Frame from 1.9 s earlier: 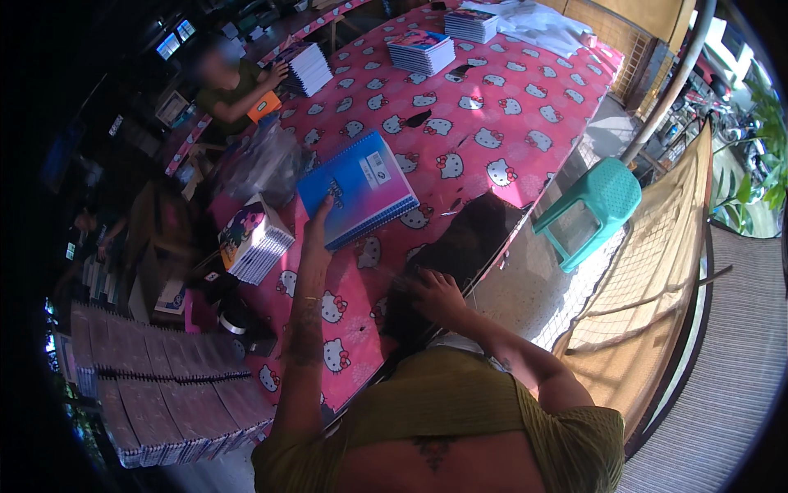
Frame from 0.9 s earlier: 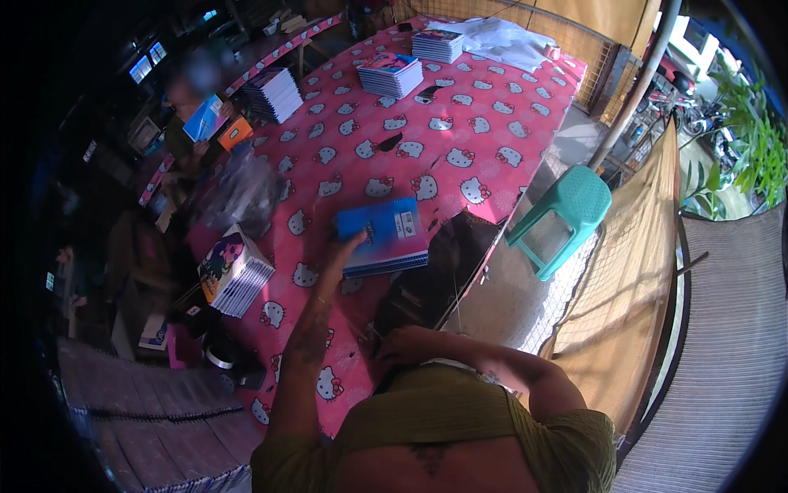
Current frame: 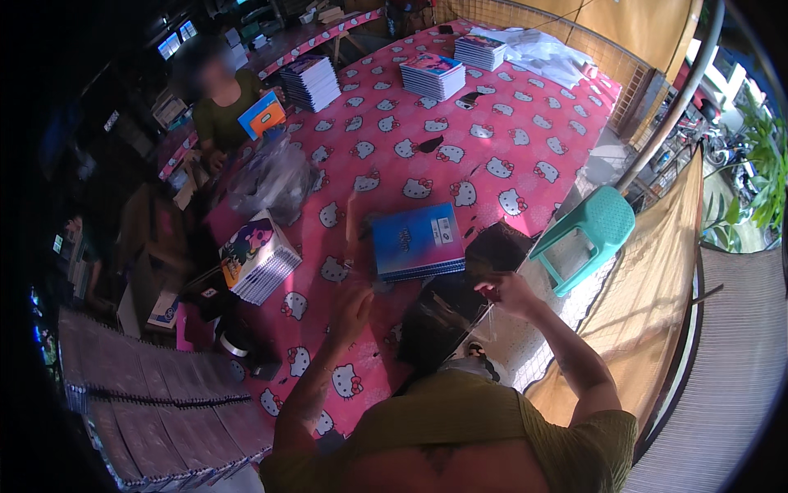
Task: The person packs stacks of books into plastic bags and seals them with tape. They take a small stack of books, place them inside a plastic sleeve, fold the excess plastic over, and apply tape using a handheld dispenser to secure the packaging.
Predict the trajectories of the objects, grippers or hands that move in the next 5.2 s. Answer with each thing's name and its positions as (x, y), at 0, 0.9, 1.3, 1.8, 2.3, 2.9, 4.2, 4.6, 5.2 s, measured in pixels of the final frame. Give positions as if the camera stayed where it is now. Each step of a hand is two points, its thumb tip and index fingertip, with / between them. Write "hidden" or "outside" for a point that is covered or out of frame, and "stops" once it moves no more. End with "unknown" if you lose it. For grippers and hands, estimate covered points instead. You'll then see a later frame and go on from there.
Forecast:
clear plastic wrapping sheet: (421, 281) (416, 245) (426, 235) (422, 232) (421, 242) (415, 240) (414, 245) (414, 243) (426, 244)
left hand: (373, 303)/(366, 283) (361, 203)/(357, 197) (408, 195)/(407, 193) (407, 242)/(408, 232) (412, 247)/(414, 235) (391, 241)/(388, 230) (284, 312)/(284, 316) (414, 244)/(401, 253) (419, 272)/(411, 258)
right hand: (481, 308)/(474, 277) (410, 297)/(407, 267) (417, 293)/(412, 268) (406, 291)/(400, 260) (463, 204)/(460, 198) (436, 276)/(426, 245) (431, 276)/(421, 248) (428, 278)/(419, 251) (423, 191)/(433, 207)

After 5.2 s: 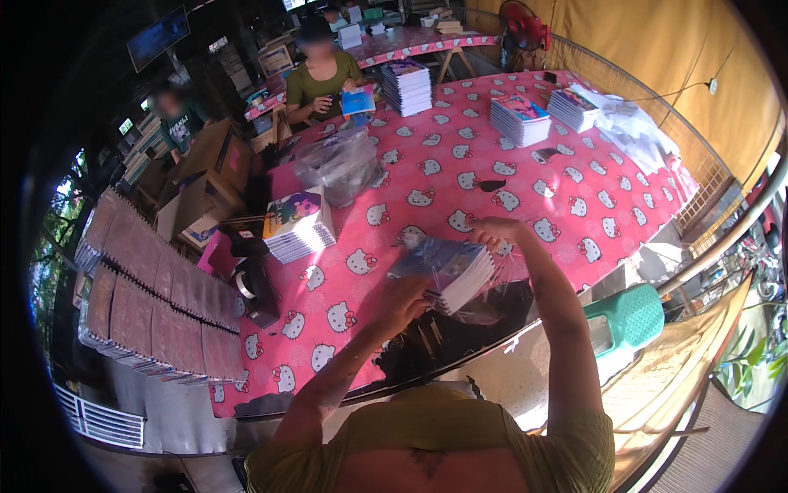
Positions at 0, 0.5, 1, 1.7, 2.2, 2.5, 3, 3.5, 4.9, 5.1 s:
stack of spiral notebooks with blue and pink cover: (448, 271) (438, 267) (439, 259) (435, 265) (436, 267) (432, 267) (441, 263) (436, 270) (428, 265) (445, 263)
clear plastic wrapping sheet: (451, 274) (437, 260) (441, 249) (435, 255) (438, 253) (435, 256) (442, 253) (436, 261) (429, 257) (445, 256)
left hand: (429, 296)/(426, 281) (273, 284)/(254, 277) (250, 321)/(253, 324) (394, 237)/(401, 234) (430, 243)/(434, 239) (437, 233)/(438, 196) (418, 218)/(420, 200) (419, 270)/(421, 250) (254, 305)/(249, 299) (259, 313)/(261, 310)
right hand: (466, 224)/(472, 243) (464, 271)/(462, 251) (381, 250)/(398, 240) (434, 230)/(448, 217) (451, 300)/(437, 259) (449, 279)/(435, 256) (438, 236)/(429, 220) (454, 269)/(443, 254) (445, 237)/(438, 228) (461, 238)/(457, 229)

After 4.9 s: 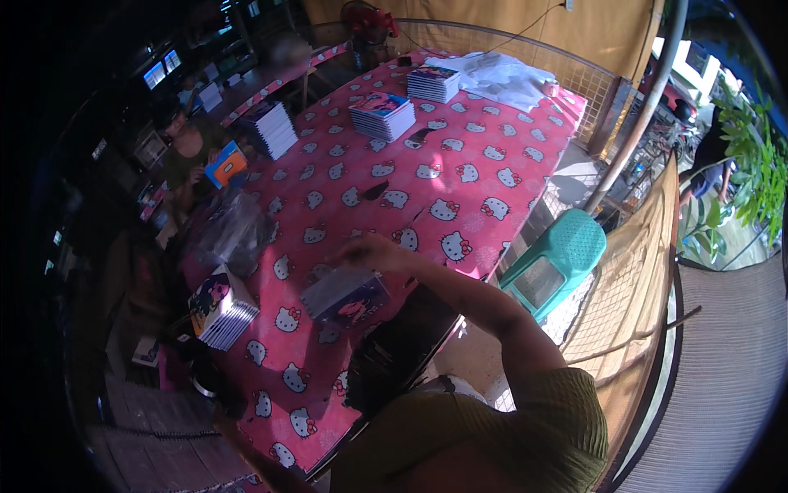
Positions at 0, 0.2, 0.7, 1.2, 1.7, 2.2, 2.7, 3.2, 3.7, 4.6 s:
stack of spiral notebooks with blue and pink cover: (343, 297) (358, 289) (351, 291) (348, 298) (358, 289) (367, 294) (344, 308) (350, 309) (357, 305) (350, 304)
clear plastic wrapping sheet: (341, 290) (355, 282) (346, 285) (345, 292) (358, 283) (360, 277) (338, 293) (347, 288) (357, 289) (348, 284)
left hand: (224, 400)/(218, 397) (232, 406)/(232, 402) (254, 310)/(253, 307) (337, 273)/(345, 277) (364, 287)/(341, 259) (330, 314)/(300, 287) (224, 396)/(216, 400) (236, 430)/(237, 435) (281, 302)/(279, 293) (308, 295)/(308, 280)
right hand: (347, 265)/(337, 259) (361, 258)/(354, 252) (353, 263)/(344, 251) (347, 266)/(338, 242) (358, 368)/(346, 370) (386, 299)/(380, 265) (317, 315)/(307, 288) (306, 306)/(315, 299) (299, 300)/(312, 290) (304, 315)/(305, 293)

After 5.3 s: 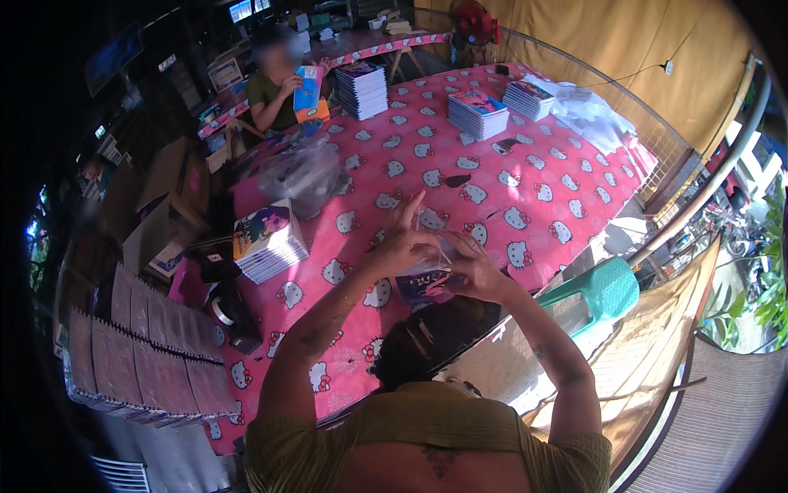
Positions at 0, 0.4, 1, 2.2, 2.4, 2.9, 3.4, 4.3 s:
left hand: (432, 251)/(440, 239) (433, 259)/(441, 238) (401, 240)/(405, 220) (420, 219)/(418, 225) (291, 246)/(282, 243) (232, 328)/(234, 331) (272, 241)/(269, 245) (413, 299)/(390, 267)
right hand: (450, 291)/(434, 262) (434, 220)/(435, 207) (432, 249)/(415, 221) (440, 242)/(437, 228) (428, 244)/(426, 230) (444, 241)/(441, 230) (445, 241)/(443, 229) (444, 278)/(447, 251)

